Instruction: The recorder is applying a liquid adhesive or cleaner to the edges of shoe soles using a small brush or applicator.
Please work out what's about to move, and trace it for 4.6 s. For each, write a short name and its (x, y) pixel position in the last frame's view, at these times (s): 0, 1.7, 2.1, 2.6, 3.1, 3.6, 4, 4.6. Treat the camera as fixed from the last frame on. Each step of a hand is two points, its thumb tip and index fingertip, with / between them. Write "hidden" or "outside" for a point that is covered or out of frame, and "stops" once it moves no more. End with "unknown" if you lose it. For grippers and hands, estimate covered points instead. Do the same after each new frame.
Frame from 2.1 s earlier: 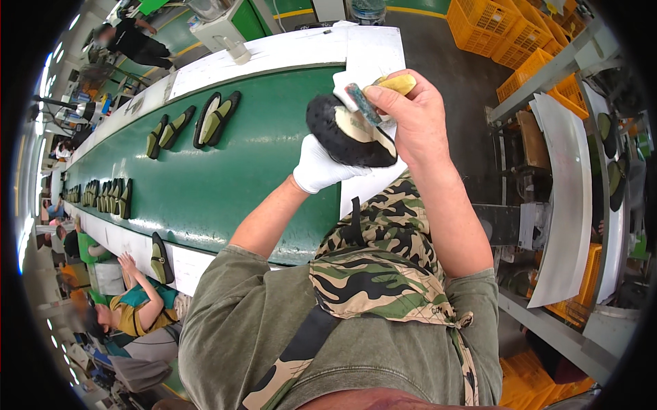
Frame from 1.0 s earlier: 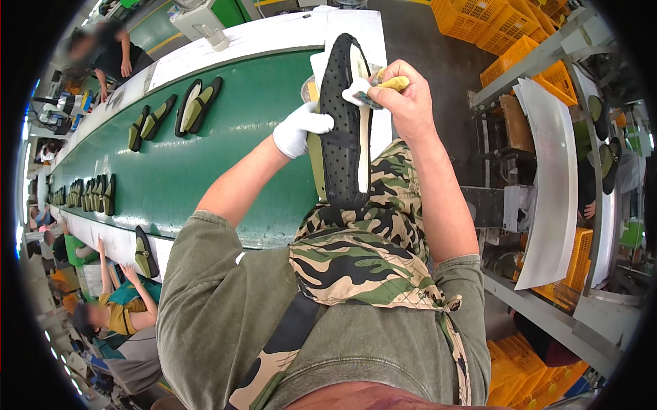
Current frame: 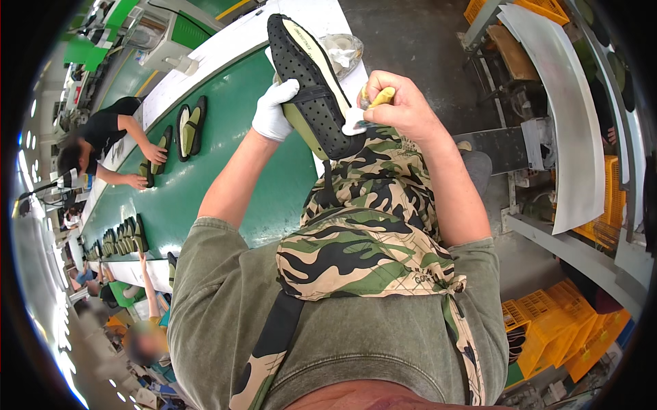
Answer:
yellow-handled applicator brush: (370, 107) (469, 128) (474, 118) (491, 132) (494, 123) (487, 129) (483, 123) (476, 124)
right hand: (367, 111)/(375, 100) (471, 126)/(474, 125) (482, 119)/(477, 112) (497, 130)/(491, 125) (501, 121)/(496, 115) (494, 127)/(489, 121) (490, 123)/(485, 118) (485, 123)/(482, 120)

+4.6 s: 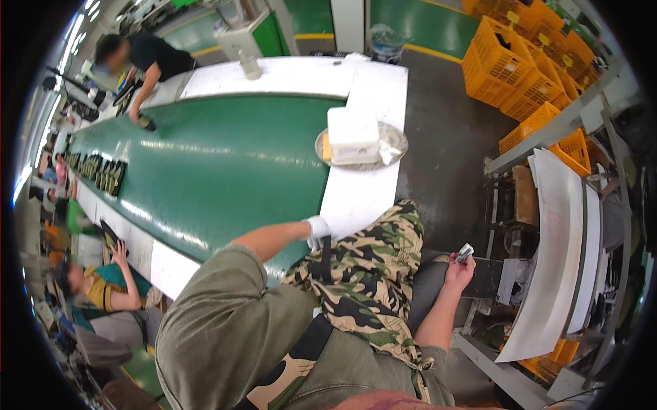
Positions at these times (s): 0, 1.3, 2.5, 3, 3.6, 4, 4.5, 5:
yellow-handled applicator brush: (464, 254) (464, 261) (464, 261) (463, 261) (461, 261) (457, 209) (408, 136) (399, 130)
left hand: (334, 234)/(333, 239) (335, 233)/(327, 239) (333, 234)/(327, 238) (331, 233)/(325, 237) (338, 228)/(331, 229) (360, 198)/(356, 207) (360, 204)/(356, 214) (361, 206)/(357, 216)
right hand: (472, 256)/(470, 252) (471, 264)/(470, 261) (472, 263)/(470, 260) (466, 262)/(466, 261) (467, 259)/(467, 260) (462, 209)/(464, 210) (412, 140)/(417, 139) (404, 136)/(406, 132)

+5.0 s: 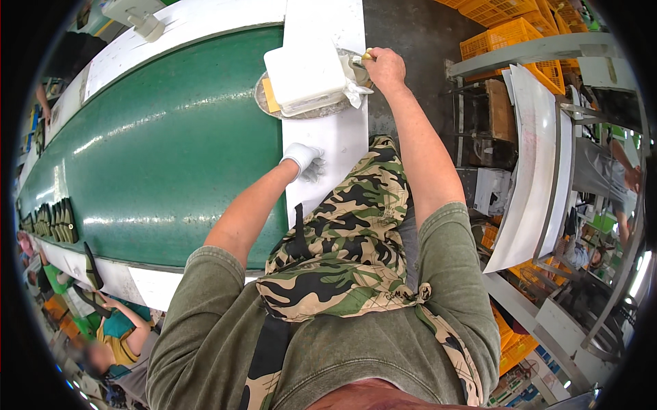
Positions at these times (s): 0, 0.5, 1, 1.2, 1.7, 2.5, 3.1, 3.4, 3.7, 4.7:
yellow-handled applicator brush: (362, 58) (378, 59) (383, 65) (379, 58) (358, 60) (351, 64) stops
left hand: (324, 151)/(323, 164) (323, 151)/(322, 163) (322, 151)/(320, 163) (323, 151)/(321, 163) (321, 149)/(319, 162) (321, 148)/(320, 161) (320, 147)/(318, 158) stops
right hand: (366, 61)/(368, 56) (377, 60)/(383, 58) (382, 62)/(387, 66) (377, 56)/(380, 60) (353, 53)/(355, 61) (383, 66)/(384, 71) (433, 207)/(435, 204) (428, 198)/(430, 195) stops

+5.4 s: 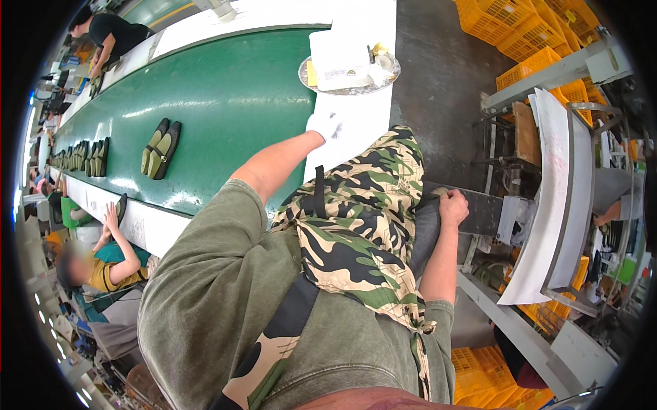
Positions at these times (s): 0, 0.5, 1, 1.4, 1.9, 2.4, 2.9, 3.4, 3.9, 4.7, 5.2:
left hand: (345, 116)/(341, 119) (331, 81)/(313, 75) (327, 83)/(316, 78) (336, 83)/(322, 77) (337, 78)/(321, 71) (342, 71)/(318, 53) (344, 70)/(336, 30) (348, 71)/(342, 36) (345, 67)/(342, 38) (343, 72)/(342, 40) (338, 70)/(341, 40)
right hand: (446, 194)/(450, 195) (447, 194)/(449, 196) (447, 195)/(449, 196) (447, 195)/(449, 196) (447, 195)/(449, 196) (447, 194)/(448, 195) (446, 193)/(448, 194) (413, 130)/(414, 128) (353, 83)/(347, 81) (356, 87)/(351, 83) (350, 84)/(345, 81)

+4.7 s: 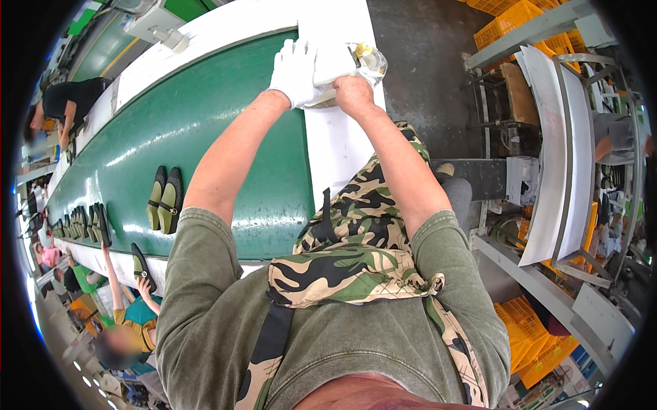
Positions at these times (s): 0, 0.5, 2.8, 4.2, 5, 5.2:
left hand: (325, 83)/(315, 46) (318, 81)/(314, 46) (311, 85)/(314, 44) stops
right hand: (342, 93)/(335, 89) (335, 92)/(328, 89) (318, 99)/(313, 99) (336, 93)/(326, 87) (339, 91)/(331, 88) (331, 95)/(325, 94)

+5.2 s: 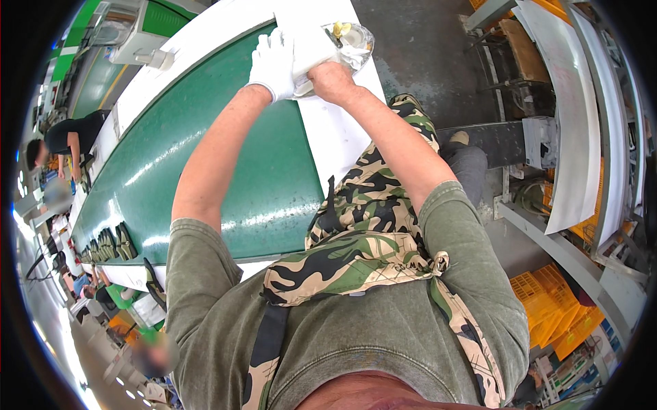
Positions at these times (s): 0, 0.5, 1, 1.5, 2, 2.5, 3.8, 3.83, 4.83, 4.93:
left hand: (296, 74)/(290, 33) (293, 78)/(289, 35) (288, 74)/(288, 35) (287, 73)/(286, 34) (302, 73)/(284, 28) (298, 67)/(277, 35) (337, 103)/(337, 102) (338, 107)/(339, 109) (334, 117)/(337, 126) (335, 118)/(337, 126)
right hand: (320, 80)/(313, 80) (305, 91)/(300, 92) (323, 77)/(315, 76) (395, 70)/(392, 67) (473, 159)/(474, 154) (462, 154)/(463, 150) (434, 158)/(434, 151) (434, 158)/(433, 152) (442, 158)/(451, 143) (443, 158)/(452, 144)

